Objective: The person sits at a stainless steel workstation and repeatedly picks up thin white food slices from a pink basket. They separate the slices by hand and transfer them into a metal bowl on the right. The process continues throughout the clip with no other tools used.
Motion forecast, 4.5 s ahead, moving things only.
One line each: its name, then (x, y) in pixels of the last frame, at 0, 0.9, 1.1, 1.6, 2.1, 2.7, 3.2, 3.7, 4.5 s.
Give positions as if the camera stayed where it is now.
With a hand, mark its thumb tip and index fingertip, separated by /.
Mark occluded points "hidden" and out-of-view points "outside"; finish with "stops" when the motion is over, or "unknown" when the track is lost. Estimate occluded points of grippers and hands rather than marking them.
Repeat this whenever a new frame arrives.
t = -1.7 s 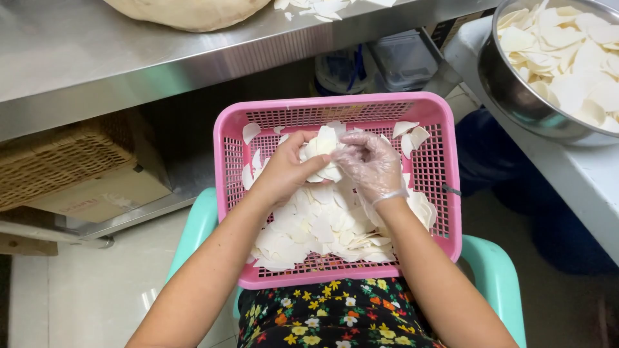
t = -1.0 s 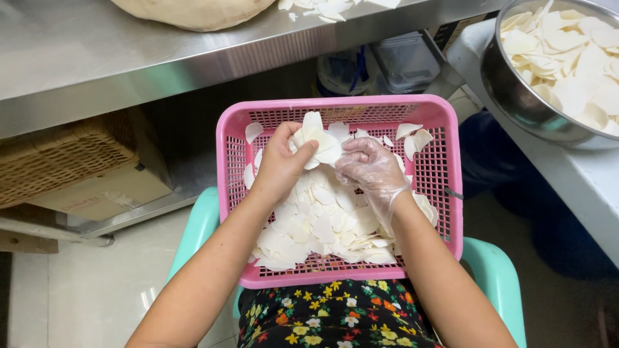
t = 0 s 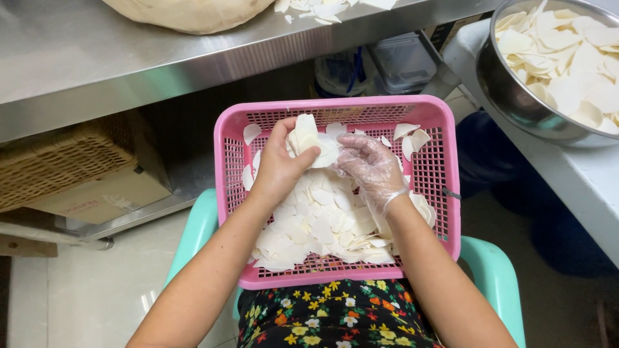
stack of thin white slices: (305, 141) (319, 146) (321, 149) (297, 136) (281, 124) (222, 92) (220, 89) (223, 90) (236, 92)
left hand: (318, 151)/(303, 120) (331, 167)/(317, 118) (330, 167)/(324, 115) (308, 150)/(290, 106) (294, 134)/(269, 95) (230, 91)/(212, 67) (227, 89)/(210, 62) (226, 86)/(211, 62) (241, 90)/(225, 64)
right hand: (337, 159)/(343, 137) (342, 164)/(343, 137) (343, 164)/(343, 138) (346, 158)/(345, 136) outside (276, 190)/(267, 157) (274, 188)/(256, 188) (264, 207)/(252, 199) (274, 235)/(265, 235)

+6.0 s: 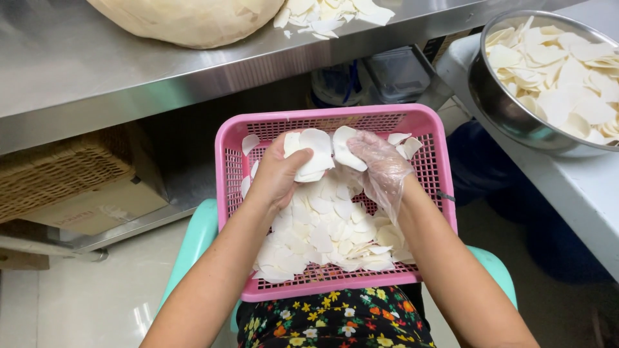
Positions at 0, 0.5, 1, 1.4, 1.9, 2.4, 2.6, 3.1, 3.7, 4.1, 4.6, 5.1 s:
stack of thin white slices: (309, 154) (302, 150) (347, 169) (371, 158) outside hidden hidden hidden hidden hidden hidden hidden
left hand: (313, 150)/(307, 131) (309, 151)/(297, 126) (362, 202)/(360, 140) (282, 134)/(276, 113) (283, 134)/(280, 117) (286, 129)/(283, 115) (292, 141)/(291, 127) (281, 210)/(280, 195) (287, 199)/(280, 184) (298, 199)/(289, 183) (327, 203)/(339, 176) (310, 160)/(313, 132)
right hand: (348, 144)/(348, 138) (351, 146)/(347, 138) (371, 160)/(350, 164) (401, 132)/(368, 133) outside outside (435, 136)/(422, 121) (343, 230)/(349, 193) (328, 235)/(340, 197) (328, 230)/(337, 195) (341, 219)/(348, 178) (356, 191)/(364, 166)

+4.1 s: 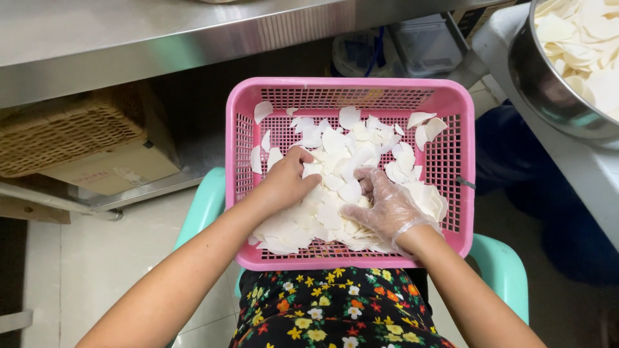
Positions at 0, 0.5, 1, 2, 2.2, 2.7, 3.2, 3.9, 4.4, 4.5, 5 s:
stack of thin white slices: hidden hidden (400, 171) (372, 157) (384, 157) (415, 146) (414, 148) (417, 149) (414, 150) (412, 150) (378, 157)
left hand: (318, 178)/(309, 161) (349, 185)/(364, 157) (333, 138)/(339, 107) (371, 150)/(370, 128) (360, 127)/(365, 114) (359, 183)/(365, 136) (359, 162)/(356, 121) (354, 154)/(356, 131) (341, 140)/(337, 132) (341, 136)/(335, 126) (365, 147)/(375, 118)
right hand: (347, 212)/(358, 177) (361, 202)/(372, 159) (379, 174)/(391, 148) (379, 169)/(388, 147) (389, 164)/(400, 150) (418, 152)/(427, 140) (413, 149)/(424, 135) (415, 151)/(427, 137) (409, 151)/(422, 137) (410, 151)/(424, 137) (385, 159)/(387, 147)

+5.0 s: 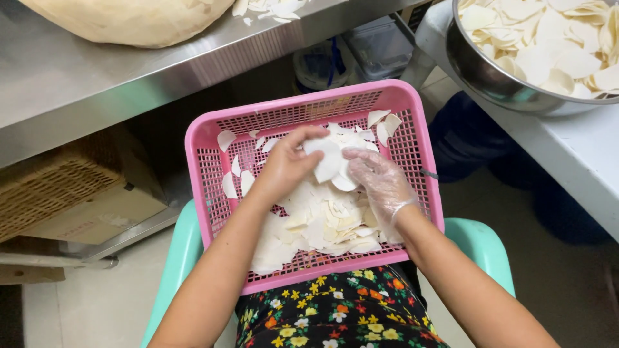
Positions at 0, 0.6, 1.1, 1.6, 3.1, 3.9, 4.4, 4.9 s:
stack of thin white slices: (338, 162) (367, 152) (361, 159) (349, 172) (348, 170) (355, 161) (356, 159) (363, 154)
left hand: (322, 155)/(326, 127) (324, 172)/(323, 159) (307, 148)/(305, 140) (340, 158)/(327, 156) (307, 142)/(313, 125) (287, 188)/(292, 172) (289, 208)/(291, 192) (299, 182)/(299, 171)
right hand: (345, 163)/(346, 151) (366, 151)/(375, 143) (363, 159)/(369, 145) (347, 169)/(353, 160) (349, 165)/(352, 152) (357, 157)/(361, 148) (356, 156)/(361, 147) (367, 151)/(372, 142)

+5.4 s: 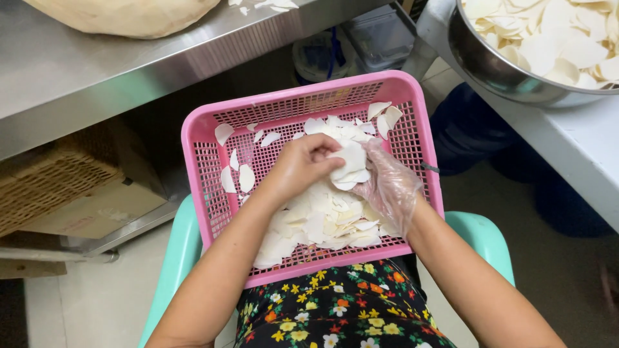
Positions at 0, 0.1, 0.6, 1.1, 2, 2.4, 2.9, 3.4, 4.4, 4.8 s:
stack of thin white slices: (349, 164) (354, 162) (376, 140) (374, 142) (369, 145) (378, 138) (406, 128) (374, 151) (344, 166) (345, 166)
left hand: (342, 168)/(339, 152) (347, 158)/(348, 140) (339, 183)/(342, 149) (298, 155)/(303, 147) (322, 181)/(315, 156) (339, 190)/(340, 171) (346, 209)/(354, 199) (310, 145)/(314, 132) (320, 148)/(330, 133) (320, 138)/(328, 129)
right hand: (359, 145)/(354, 140) (365, 145)/(360, 139) (383, 137)/(392, 126) (381, 137)/(385, 127) (374, 139)/(381, 130) (386, 133)/(392, 121) (414, 126)/(424, 111) (381, 148)/(384, 129) (353, 161)/(346, 144) (360, 154)/(351, 144)

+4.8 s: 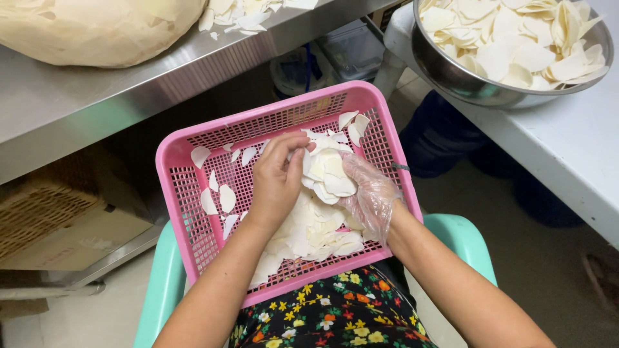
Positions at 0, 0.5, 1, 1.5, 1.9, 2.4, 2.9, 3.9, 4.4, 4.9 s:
stack of thin white slices: (328, 175) (326, 177) (328, 177) (330, 178) (329, 176) (319, 184) (318, 189) (512, 31) outside outside
left hand: (300, 150)/(308, 141) (312, 169)/(316, 150) (314, 173)/(318, 151) (316, 174)/(309, 158) (309, 167)/(308, 162) (301, 158)/(301, 143) (317, 158)/(317, 155) (288, 142)/(294, 129) (285, 147)/(284, 135) (279, 145)/(280, 136)
right hand: (342, 162)/(333, 153) (330, 181)/(333, 147) (346, 159)/(340, 151) (349, 152)/(338, 150) (339, 163)/(332, 152) (326, 190)/(324, 158) (323, 197)/(320, 166) (534, 49)/(547, 40) outside (524, 16)/(521, 11)

